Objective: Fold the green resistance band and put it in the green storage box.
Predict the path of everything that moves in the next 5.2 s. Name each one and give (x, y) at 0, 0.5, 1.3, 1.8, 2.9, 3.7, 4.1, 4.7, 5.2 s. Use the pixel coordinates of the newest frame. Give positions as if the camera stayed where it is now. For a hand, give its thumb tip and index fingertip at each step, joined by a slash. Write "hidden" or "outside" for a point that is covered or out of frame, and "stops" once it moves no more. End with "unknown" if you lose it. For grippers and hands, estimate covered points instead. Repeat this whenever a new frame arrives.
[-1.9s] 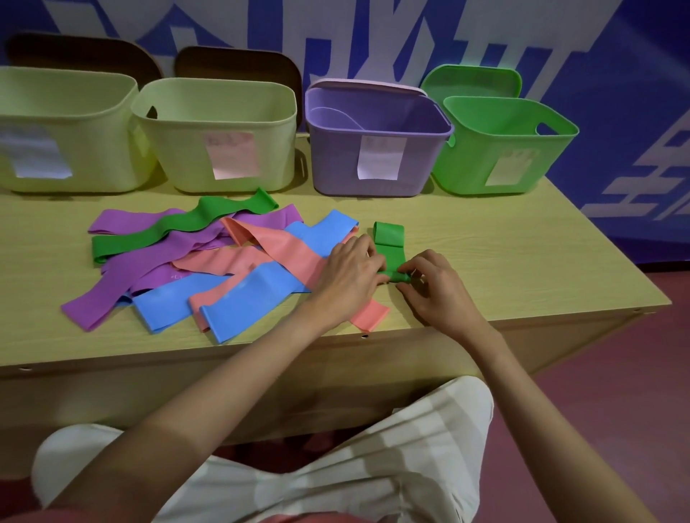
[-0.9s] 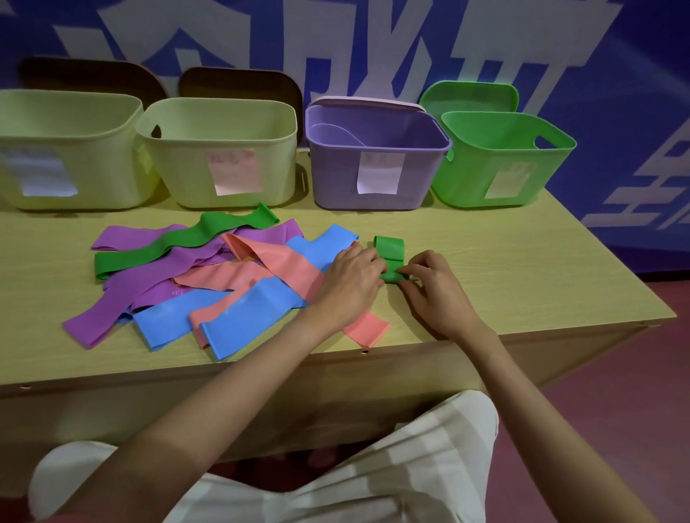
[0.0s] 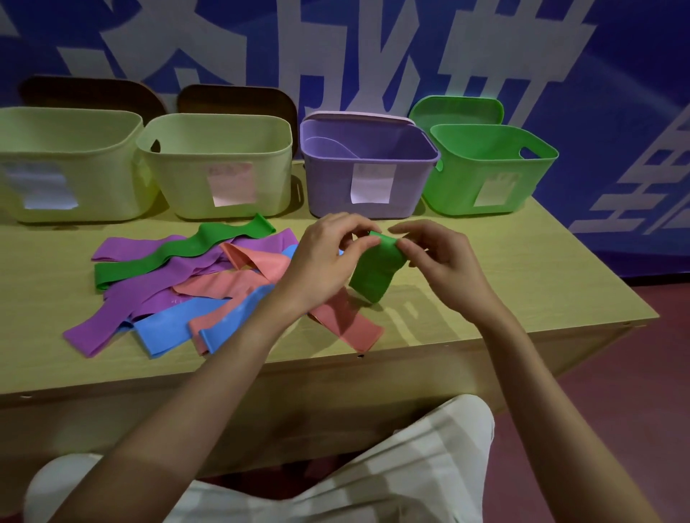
green resistance band: (379, 264) (373, 266) (357, 284) (363, 284) (360, 280) (352, 279) (354, 270) (351, 272) (354, 265)
left hand: (374, 237)/(378, 233) (369, 235)/(368, 225) (354, 247)/(354, 246) (351, 246)/(351, 249) (348, 248)/(352, 248) (349, 245)/(342, 240) (343, 242)/(343, 245) (345, 241)/(334, 263) (343, 251)/(344, 247)
right hand: (397, 242)/(388, 234) (392, 243)/(393, 238) (378, 263)/(374, 252) (377, 265)/(376, 254) (369, 266)/(371, 247) (367, 266)/(359, 253) (368, 259)/(361, 247) (363, 263)/(365, 245) (362, 266)/(362, 248)

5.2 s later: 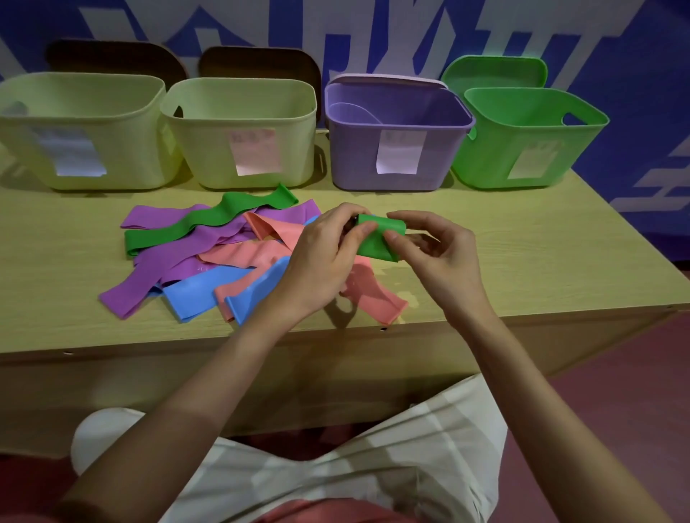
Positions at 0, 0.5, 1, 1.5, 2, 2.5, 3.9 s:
green resistance band: (381, 236) (380, 235) (382, 230) (408, 183) (518, 70) (519, 105) (507, 149)
left hand: (370, 221)/(370, 217) (373, 232)/(373, 218) (371, 236)/(377, 231) (389, 202)/(397, 187) (495, 88)/(484, 85) (494, 97)/(489, 71) (488, 114)/(463, 100)
right hand: (389, 237)/(389, 218) (395, 233)/(393, 224) (390, 241)/(398, 214) (413, 198)/(423, 175) (522, 74)/(535, 60) (518, 95)/(526, 96) (502, 136)/(509, 138)

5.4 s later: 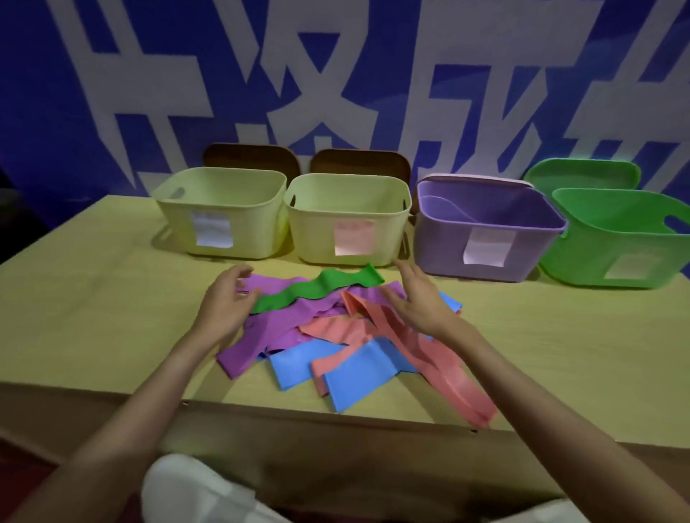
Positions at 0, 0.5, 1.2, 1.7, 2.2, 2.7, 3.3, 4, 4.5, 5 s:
green resistance band: (316, 288) (315, 290) (331, 269) (359, 288) (374, 279) (441, 310) (524, 355) (517, 345) (523, 339) (523, 339)
left hand: (258, 291)/(251, 273) (240, 292)/(234, 313) (245, 274)/(238, 269) (282, 300)/(289, 290) (287, 298)/(290, 291) (359, 331)/(361, 321) (522, 407)/(524, 407) (521, 393)/(520, 393) (519, 390)/(523, 393) (518, 385)/(515, 393)
right hand: (381, 287)/(394, 263) (377, 268)/(391, 272) (411, 267)/(410, 266) (459, 271)/(449, 253) (459, 249)/(459, 245) (535, 279)/(536, 280) (556, 290)/(561, 289) (553, 296)/(554, 292) (556, 410)/(532, 385) (537, 409)/(534, 398)

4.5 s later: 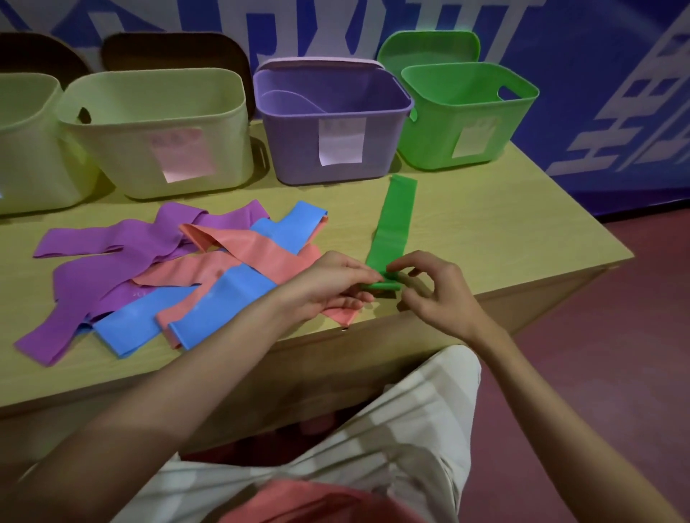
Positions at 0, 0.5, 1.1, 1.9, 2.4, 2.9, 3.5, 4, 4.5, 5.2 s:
left hand: (378, 279)/(382, 280) (376, 274)/(377, 282) (376, 299)/(376, 280) (373, 300)/(371, 297) (372, 300)/(367, 296) (371, 287)/(370, 292) (373, 292)/(369, 292) (377, 295)/(372, 287) (376, 286)/(371, 281) (376, 289)/(373, 282)
right hand: (406, 287)/(390, 270) (394, 291)/(390, 282) (396, 297)/(393, 287) (388, 308)/(391, 301) (391, 308)/(389, 303) (395, 301)/(395, 303) (390, 306)/(385, 300) (392, 295)/(391, 296) (393, 301)/(394, 292) (394, 294)/(396, 284)

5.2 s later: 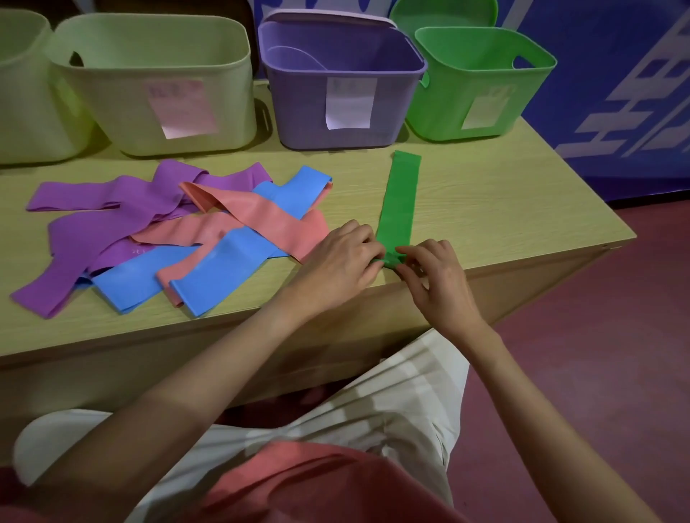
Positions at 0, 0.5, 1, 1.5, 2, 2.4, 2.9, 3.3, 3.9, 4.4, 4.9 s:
left hand: (381, 258)/(378, 252) (380, 258)/(376, 250) (382, 254)/(379, 247) (383, 246)/(383, 240) (384, 237)/(381, 231) (383, 236)/(379, 238) (383, 232)/(379, 233) (386, 241)/(383, 236) (384, 234)/(385, 230) (386, 237)/(379, 233) (387, 230)/(384, 227)
right hand: (399, 265)/(401, 255) (400, 260)/(402, 256) (402, 255)/(400, 251) (398, 255)/(400, 248) (404, 251)/(403, 252) (402, 252)/(403, 247) (398, 256)/(400, 248) (400, 247)/(398, 242) (404, 246)/(405, 243) (402, 249)/(406, 242) (401, 247)/(407, 233)

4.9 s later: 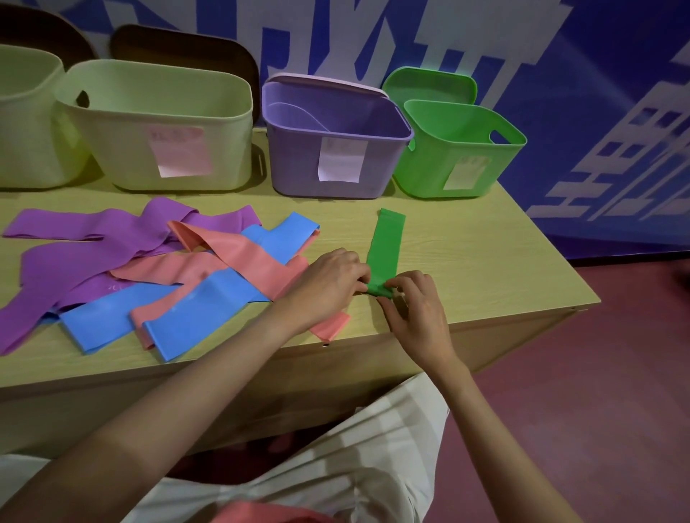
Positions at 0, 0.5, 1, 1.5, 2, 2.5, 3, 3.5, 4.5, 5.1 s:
green resistance band: (384, 253) (385, 250) (385, 250) (377, 269) (377, 268) (378, 268) (377, 273) (376, 273) (375, 269) (373, 264)
left hand: (369, 281)/(367, 277) (372, 280)/(371, 272) (374, 277)/(371, 268) (369, 298)/(365, 291) (367, 296)/(367, 282) (367, 293)/(368, 283) (365, 300)/(367, 291) (366, 300)/(364, 291) (367, 294)/(365, 281) (364, 291)/(362, 278)
right hand: (381, 298)/(389, 285) (387, 287)/(390, 279) (386, 288)/(389, 280) (384, 309)/(387, 304) (385, 309)/(389, 296) (382, 307)/(389, 292) (382, 309)/(385, 302) (386, 304)/(386, 293) (379, 303)/(386, 286) (384, 289)/(386, 282)

